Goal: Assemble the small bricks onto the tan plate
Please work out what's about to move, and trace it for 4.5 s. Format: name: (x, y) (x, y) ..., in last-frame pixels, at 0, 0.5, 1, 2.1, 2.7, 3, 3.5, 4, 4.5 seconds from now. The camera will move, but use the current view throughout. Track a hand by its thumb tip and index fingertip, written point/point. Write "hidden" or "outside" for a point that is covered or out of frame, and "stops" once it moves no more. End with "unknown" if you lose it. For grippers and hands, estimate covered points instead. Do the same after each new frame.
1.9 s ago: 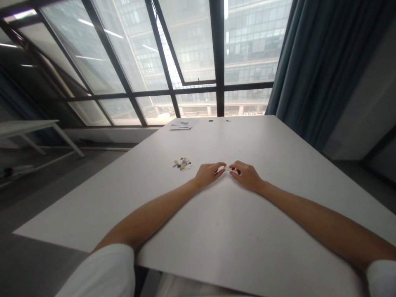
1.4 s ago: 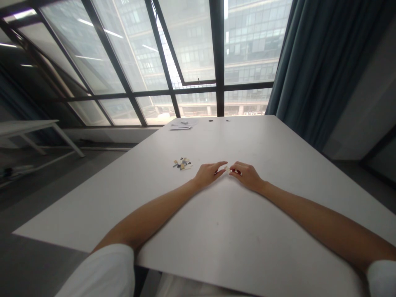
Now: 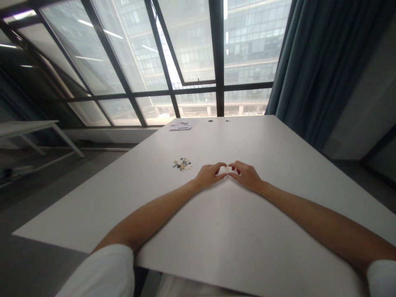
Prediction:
small cream brick: (228, 170) (228, 170) (228, 170) (243, 160) (243, 169) stops
left hand: (227, 174)/(226, 166) (227, 174)/(226, 166) (226, 174)/(225, 167) (222, 170)/(224, 165) (220, 170)/(224, 165) stops
right hand: (230, 173)/(229, 168) (230, 174)/(229, 169) (230, 174)/(229, 169) (244, 161)/(246, 158) (245, 171)/(243, 168) stops

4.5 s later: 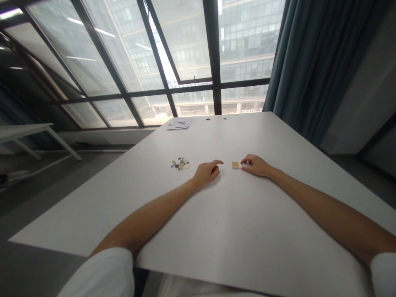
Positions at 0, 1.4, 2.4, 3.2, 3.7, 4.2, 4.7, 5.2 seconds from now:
left hand: (216, 169)/(222, 164) (221, 174)/(224, 171) (221, 173)/(224, 171) (203, 159)/(204, 158) (169, 163)/(173, 159) (170, 168)/(176, 162) stops
right hand: (242, 167)/(241, 165) (227, 183)/(230, 186) stops

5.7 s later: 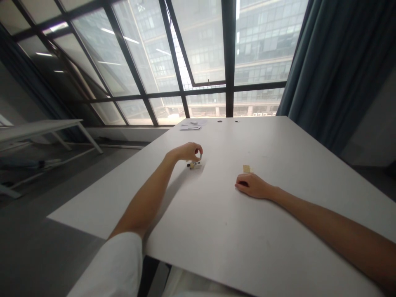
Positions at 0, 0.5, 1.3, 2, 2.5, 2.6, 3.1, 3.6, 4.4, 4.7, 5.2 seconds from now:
dark grey narrow brick: (201, 158) (232, 177) (239, 173) stops
left hand: (199, 159)/(200, 155) (229, 180)/(233, 174) (237, 178)/(238, 169) (234, 176)/(235, 168) (236, 178)/(237, 170) (236, 179)/(237, 170) (236, 179)/(236, 171) (236, 180)/(236, 171) (236, 178)/(236, 170) stops
right hand: (237, 185)/(241, 189) (238, 182)/(237, 185) (239, 175)/(240, 178) (240, 175)/(238, 169) stops

